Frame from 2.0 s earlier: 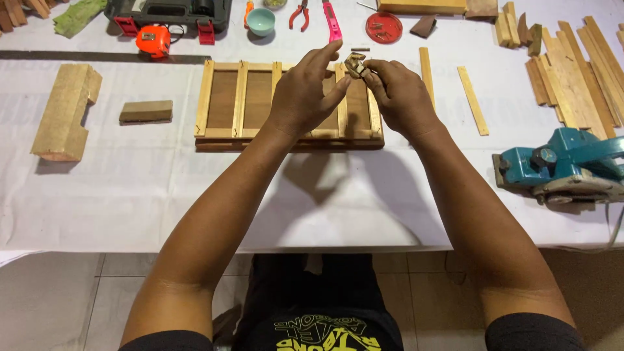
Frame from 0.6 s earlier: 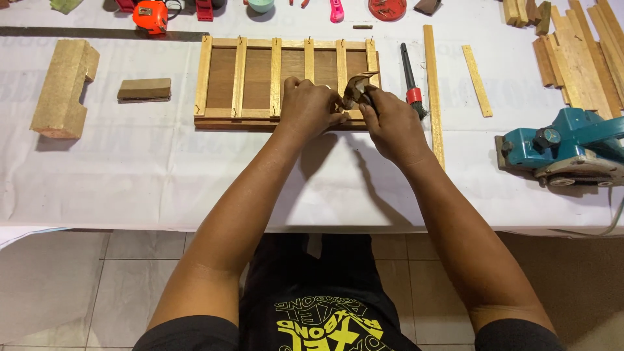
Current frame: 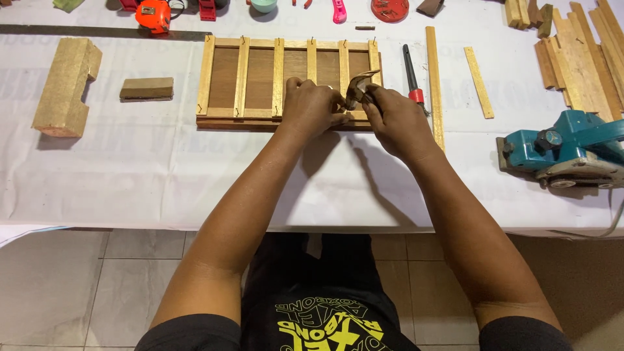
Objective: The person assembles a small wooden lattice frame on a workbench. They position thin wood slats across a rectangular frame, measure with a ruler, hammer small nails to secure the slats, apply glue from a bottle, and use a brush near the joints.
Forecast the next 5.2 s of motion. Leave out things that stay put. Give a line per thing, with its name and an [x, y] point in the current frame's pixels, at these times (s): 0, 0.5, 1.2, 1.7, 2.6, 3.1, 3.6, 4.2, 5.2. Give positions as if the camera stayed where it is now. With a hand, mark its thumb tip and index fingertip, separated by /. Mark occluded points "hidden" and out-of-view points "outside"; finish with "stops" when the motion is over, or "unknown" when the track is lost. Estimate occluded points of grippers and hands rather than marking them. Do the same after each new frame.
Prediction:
claw hammer: [362, 91] [370, 67] [365, 74] [366, 70] [358, 92] [395, 70] [407, 24] [404, 16] [403, 16]
left hand: [349, 122]/[339, 110] [347, 122]/[343, 109] [347, 121]/[342, 108] [347, 123]/[343, 108] [350, 123]/[341, 112] [360, 109]/[347, 99] [368, 50]/[364, 40] [378, 55]/[370, 42] [378, 62]/[370, 49]
right hand: [367, 104]/[372, 95] [373, 81]/[375, 62] [366, 92]/[365, 77] [370, 84]/[372, 66] [362, 103]/[363, 97] [397, 81]/[400, 71] [407, 35]/[411, 27] [405, 24]/[408, 20] [404, 24]/[407, 20]

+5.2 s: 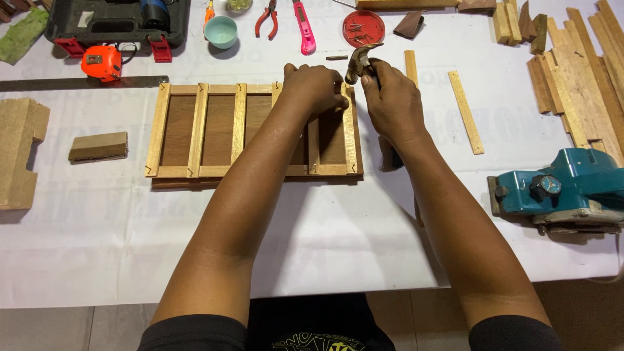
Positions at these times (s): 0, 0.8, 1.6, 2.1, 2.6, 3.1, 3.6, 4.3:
claw hammer: [364, 65] [355, 69] [359, 53] [354, 71] [341, 87] [278, 105] [257, 44] [254, 44]
left hand: [345, 107]/[336, 90] [344, 110]/[336, 93] [342, 113]/[335, 91] [341, 114]/[335, 94] [310, 74]/[315, 64] [259, 121]/[254, 100] [240, 46]/[232, 28] [236, 36]/[226, 27]
right hand: [365, 76]/[370, 67] [357, 79]/[363, 74] [359, 67]/[365, 60] [354, 81]/[360, 70] [339, 107]/[342, 85] [282, 132]/[277, 109] [256, 47]/[250, 34] [244, 28]/[244, 17]

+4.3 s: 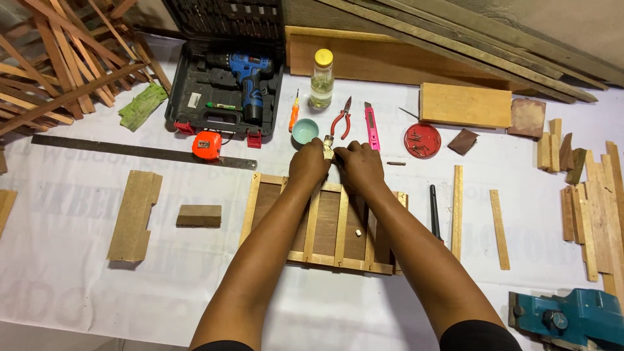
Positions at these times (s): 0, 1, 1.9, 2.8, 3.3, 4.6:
clear bottle of liquid: [322, 86] [322, 86] [322, 86] [322, 86] [322, 100] [339, 133]
yellow bottle cap: [324, 58] [324, 58] [324, 58] [324, 58] [321, 70] [323, 108]
left hand: [326, 159]/[318, 149] [281, 226]/[273, 214] [278, 232]/[274, 215] [300, 111]/[290, 89] [317, 65]/[314, 36] [331, 111]/[307, 100]
right hand: [335, 160]/[335, 151] [323, 235]/[332, 225] [321, 241]/[330, 223] [300, 118]/[307, 104] [314, 71]/[326, 45] [309, 127]/[321, 103]

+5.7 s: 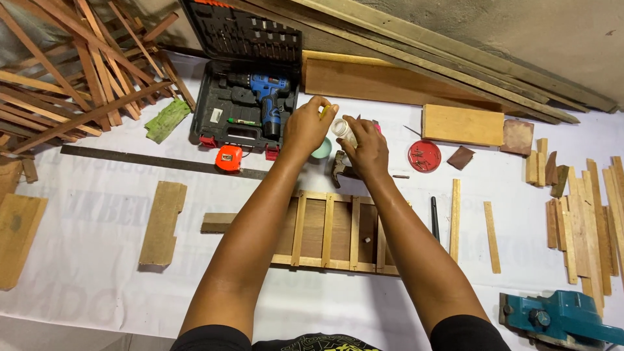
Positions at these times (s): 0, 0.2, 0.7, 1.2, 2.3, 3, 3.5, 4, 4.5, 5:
clear bottle of liquid: [346, 137] [341, 136] [339, 143] [338, 145] [345, 139] [340, 146] [341, 142] [343, 140] [342, 133] [336, 106]
yellow bottle cap: [325, 112] [311, 122] [313, 138] [317, 142] [338, 115] [339, 114] [342, 101] [352, 97] [347, 96] [342, 77]
left hand: [337, 107]/[328, 107] [320, 123]/[317, 114] [316, 141]/[313, 129] [319, 144]/[318, 130] [345, 122]/[346, 100] [349, 123]/[355, 108] [351, 108]/[346, 94] [352, 99]/[356, 92] [350, 101]/[355, 89] [344, 81]/[347, 71]
right hand: [337, 141]/[345, 117] [333, 145]/[337, 119] [332, 151]/[329, 129] [330, 151]/[328, 131] [336, 136]/[346, 112] [335, 135]/[341, 116] [336, 127]/[345, 109] [341, 122]/[346, 104] [341, 112]/[345, 90] [339, 88]/[341, 72]

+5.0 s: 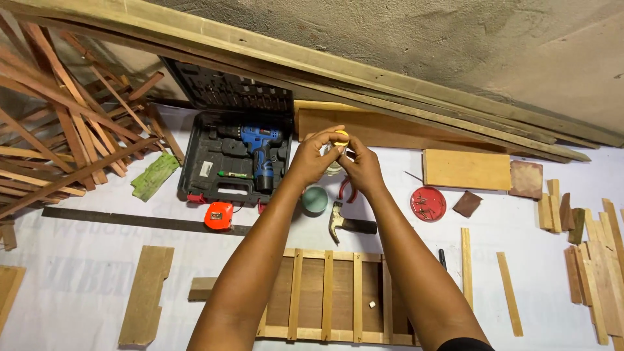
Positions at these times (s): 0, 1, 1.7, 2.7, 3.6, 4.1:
clear bottle of liquid: [335, 161] [329, 147] stops
small teal bowl: [314, 200] [312, 193] [341, 227] [472, 292] [474, 293] [479, 300]
black brush with red collar: [442, 259] [442, 259] [442, 259] [442, 259] [458, 278] [491, 256]
long thin wood strip: [467, 272] [467, 272] [467, 272] [467, 272] [477, 295] [467, 289]
left hand: [342, 150]/[345, 139] [315, 208]/[310, 171] [339, 245]/[340, 209] [461, 300]/[467, 275] [453, 290]/[466, 271] [464, 308]/[469, 273]
right hand: [337, 153]/[339, 136] [321, 190]/[323, 179] [350, 225]/[352, 214] [474, 296]/[474, 277] [480, 314]/[486, 286] [504, 293]/[512, 280]

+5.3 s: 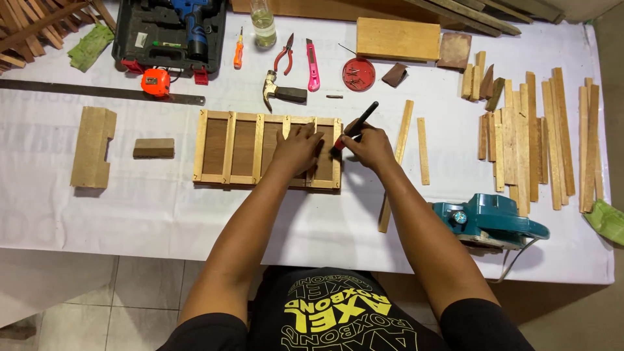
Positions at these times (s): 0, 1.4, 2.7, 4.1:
black brush with red collar: [354, 128] [352, 140] [348, 160] [352, 120]
left hand: [315, 154]/[320, 133] [304, 154]/[310, 129] [307, 168]/[311, 131] [306, 159]/[310, 131]
right hand: [342, 138]/[347, 135] [337, 144]/[336, 137] [334, 173]/[336, 169] [337, 133]/[337, 128]

